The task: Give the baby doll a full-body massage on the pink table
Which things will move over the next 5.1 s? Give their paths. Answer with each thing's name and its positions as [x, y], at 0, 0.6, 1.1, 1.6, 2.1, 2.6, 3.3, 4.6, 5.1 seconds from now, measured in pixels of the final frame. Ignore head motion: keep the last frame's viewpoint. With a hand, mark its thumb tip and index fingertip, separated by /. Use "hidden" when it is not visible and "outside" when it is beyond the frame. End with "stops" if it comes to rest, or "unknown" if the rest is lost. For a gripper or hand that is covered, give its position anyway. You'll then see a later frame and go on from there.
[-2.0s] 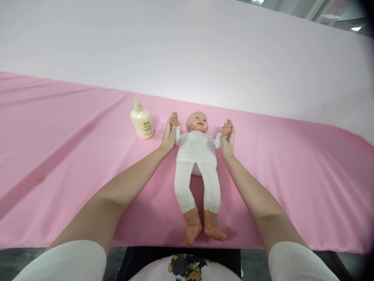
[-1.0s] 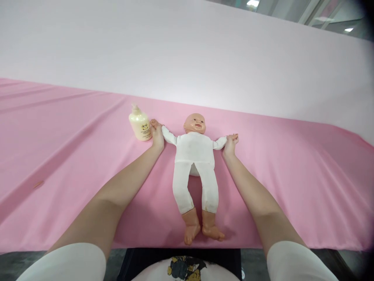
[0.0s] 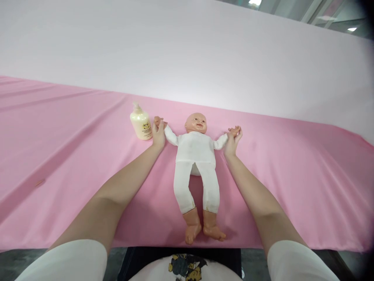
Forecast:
pale yellow lotion pump bottle: [141, 123] [141, 123] [141, 123] [141, 123] [141, 123] [141, 123] [141, 123] hidden [156, 114]
left hand: [163, 121]/[162, 119] [179, 129]/[177, 123] [170, 123]/[168, 122] [161, 120]/[162, 123] [186, 137]/[186, 130] [161, 121]/[157, 121] [178, 132]/[177, 130] unknown
right hand: [230, 133]/[238, 127] [211, 140]/[212, 128] [222, 134]/[230, 124] [231, 133]/[237, 128] [210, 139]/[212, 127] [235, 134]/[236, 136] [213, 139]/[217, 128] [223, 135]/[230, 126] [223, 134]/[230, 126]

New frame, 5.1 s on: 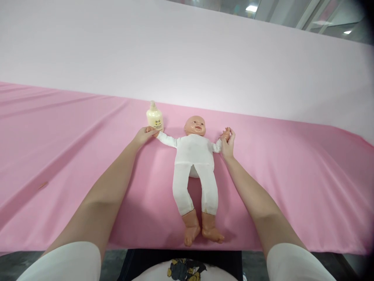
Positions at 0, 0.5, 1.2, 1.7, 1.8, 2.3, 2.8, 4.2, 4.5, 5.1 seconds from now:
left hand: [160, 131]/[159, 132] [161, 132]/[159, 129] [158, 130]/[157, 128] [191, 145]/[191, 135] [191, 145]/[190, 135] [191, 146]/[190, 139] [184, 146]/[192, 136] unknown
right hand: [221, 136]/[228, 128] [222, 135]/[229, 128] [235, 133]/[238, 131] [203, 147]/[198, 136] [204, 146]/[200, 134] [203, 146]/[200, 135] [205, 148]/[198, 136] [230, 138]/[232, 132] [208, 146]/[207, 135] [230, 137]/[230, 131]

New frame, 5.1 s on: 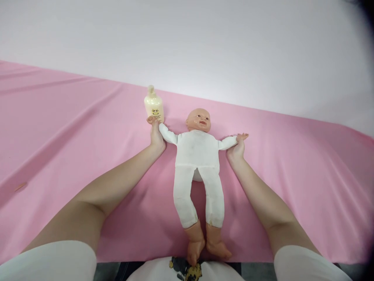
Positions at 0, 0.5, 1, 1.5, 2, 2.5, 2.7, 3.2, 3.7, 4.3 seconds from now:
left hand: [156, 119]/[163, 121] [191, 145]/[193, 130] [180, 128]/[175, 126] [179, 130]/[174, 128] [179, 132]/[178, 129] [177, 137]/[177, 132] [181, 147]/[174, 145] [180, 137]/[180, 127] [179, 131]/[179, 125] [178, 131]/[178, 125]
right hand: [237, 134]/[237, 127] [212, 147]/[211, 134] [220, 137]/[222, 130] [219, 137]/[219, 131] [219, 138]/[220, 131] [223, 142]/[225, 137] [217, 150]/[226, 150] [222, 141]/[226, 134] [221, 137]/[220, 131] [222, 137]/[222, 130]

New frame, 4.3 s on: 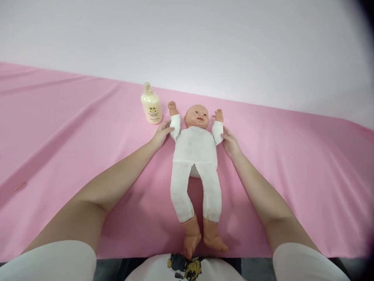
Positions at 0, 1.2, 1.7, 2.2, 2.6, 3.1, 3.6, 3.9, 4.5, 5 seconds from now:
left hand: [175, 128]/[176, 122] [176, 128]/[170, 123] [176, 128]/[178, 124] [176, 129]/[177, 123] [175, 136]/[178, 123] [172, 140]/[176, 134] [176, 129]/[171, 120] [178, 129]/[176, 123] [178, 132]/[176, 123] [177, 135]/[176, 125]

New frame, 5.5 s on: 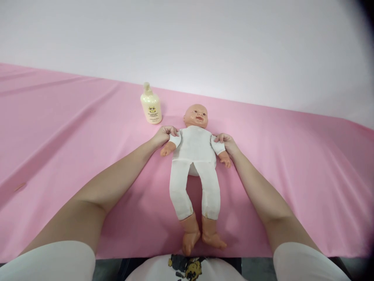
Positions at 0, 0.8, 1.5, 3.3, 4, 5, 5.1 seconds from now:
left hand: [177, 138]/[173, 136] [178, 131]/[176, 122] [179, 134]/[177, 120] [179, 130]/[171, 114] [177, 130]/[175, 119] [174, 140]/[174, 135] [173, 140]/[174, 134]
right hand: [215, 143]/[222, 143] [217, 134]/[219, 126] [217, 134]/[220, 125] [219, 132]/[222, 132] [217, 134]/[220, 124] [216, 143]/[216, 139] [216, 142]/[215, 137]

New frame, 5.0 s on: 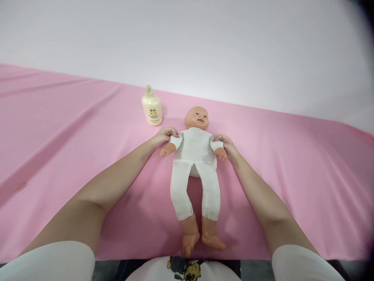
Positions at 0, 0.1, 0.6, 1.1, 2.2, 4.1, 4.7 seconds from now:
left hand: [174, 142]/[174, 137] [174, 141]/[175, 136] [177, 133]/[173, 124] [179, 131]/[179, 126] [177, 132]/[179, 131] unknown
right hand: [216, 145]/[216, 141] [216, 144]/[215, 139] [220, 136]/[224, 129] [219, 135]/[220, 132] [218, 136]/[218, 133] [220, 139]/[222, 135] [216, 145]/[219, 142]

